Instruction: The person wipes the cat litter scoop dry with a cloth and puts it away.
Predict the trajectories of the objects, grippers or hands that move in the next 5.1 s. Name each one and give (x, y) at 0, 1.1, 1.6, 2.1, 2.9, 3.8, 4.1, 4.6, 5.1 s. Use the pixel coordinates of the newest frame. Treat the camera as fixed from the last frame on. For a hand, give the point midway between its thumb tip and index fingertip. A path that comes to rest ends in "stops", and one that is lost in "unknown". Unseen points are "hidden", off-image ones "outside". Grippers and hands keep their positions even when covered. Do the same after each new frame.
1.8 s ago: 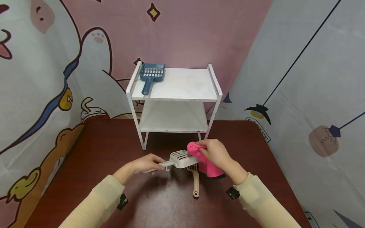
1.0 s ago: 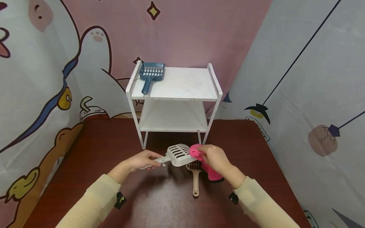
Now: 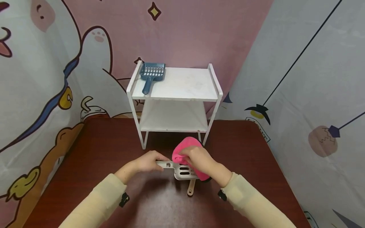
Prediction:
white litter scoop: (180, 170) (176, 158) (175, 157) (179, 148) (179, 140) (182, 121) (183, 111) (183, 103) (184, 94)
pink cloth with black trim: (189, 154) (201, 162) (198, 161) (218, 160) (226, 160) stops
left hand: (171, 168) (167, 163) (166, 161) (167, 156) (166, 148) (167, 134) (170, 127) (174, 121) (177, 110)
right hand: (185, 157) (197, 148) (194, 158) (220, 145) (231, 143) stops

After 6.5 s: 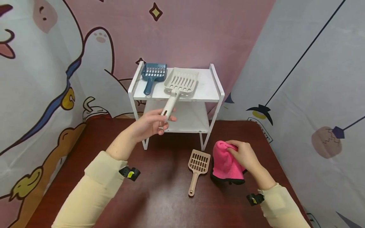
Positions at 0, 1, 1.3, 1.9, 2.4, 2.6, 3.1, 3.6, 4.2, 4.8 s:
white litter scoop: (179, 86) (178, 79) (177, 77) (178, 75) stops
left hand: (175, 113) (184, 102) (184, 100) (188, 102) (188, 102) (189, 102) (187, 122) (188, 147) (191, 169) (196, 175)

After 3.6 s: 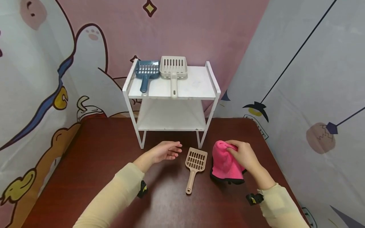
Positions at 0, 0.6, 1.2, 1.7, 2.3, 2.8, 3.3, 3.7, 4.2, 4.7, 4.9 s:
pink cloth with black trim: (226, 163) (225, 163) (226, 164) (227, 165) (225, 164) (225, 164) (221, 160) (214, 161) (204, 165) (204, 168) (206, 167)
peach litter scoop: (195, 165) (195, 165) (195, 165) (193, 165) (190, 164) (185, 161) (183, 159) (185, 158) (187, 158) stops
left hand: (185, 146) (189, 167) (193, 173) (192, 177) (183, 171) (176, 166) (173, 163) (173, 161) (179, 161) stops
right hand: (231, 146) (230, 147) (230, 148) (231, 149) (230, 148) (229, 147) (224, 144) (215, 145) (196, 158) (195, 166) (198, 165)

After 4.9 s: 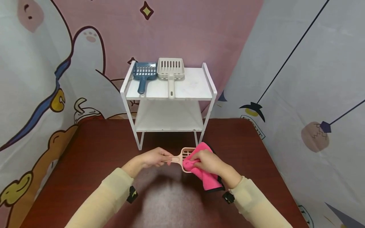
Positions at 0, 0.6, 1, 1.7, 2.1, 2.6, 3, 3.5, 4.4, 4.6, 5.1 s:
pink cloth with black trim: (204, 167) (212, 165) (220, 161) (196, 157) (201, 159) (207, 160) (214, 164) (217, 161) (209, 157) (204, 160) (203, 162)
left hand: (177, 162) (175, 160) (166, 161) (176, 160) (177, 159) (177, 159) (173, 160) (172, 156) (173, 160) (176, 158) (176, 157)
right hand: (196, 165) (209, 164) (220, 144) (190, 150) (196, 152) (203, 151) (213, 147) (219, 143) (209, 141) (197, 146) (196, 154)

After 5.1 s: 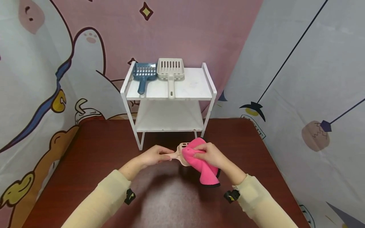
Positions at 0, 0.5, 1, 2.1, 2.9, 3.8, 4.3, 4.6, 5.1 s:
pink cloth with black trim: (203, 161) (212, 163) (209, 159) (215, 165) (219, 166) stops
peach litter scoop: (182, 155) (183, 153) (186, 165) (181, 154) (188, 137) (193, 128) (200, 117) (203, 106) (195, 92)
left hand: (177, 157) (173, 156) (177, 163) (168, 155) (174, 147) (179, 140) (187, 130) (191, 122) (190, 109)
right hand: (196, 154) (208, 151) (202, 144) (213, 149) (218, 149) (220, 150) stops

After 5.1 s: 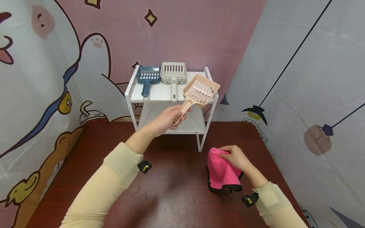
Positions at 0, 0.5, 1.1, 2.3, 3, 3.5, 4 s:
peach litter scoop: (197, 94) (191, 90) (193, 86) (198, 80) (200, 79) stops
left hand: (192, 111) (194, 106) (197, 104) (204, 93) (207, 90) (205, 89) (200, 87)

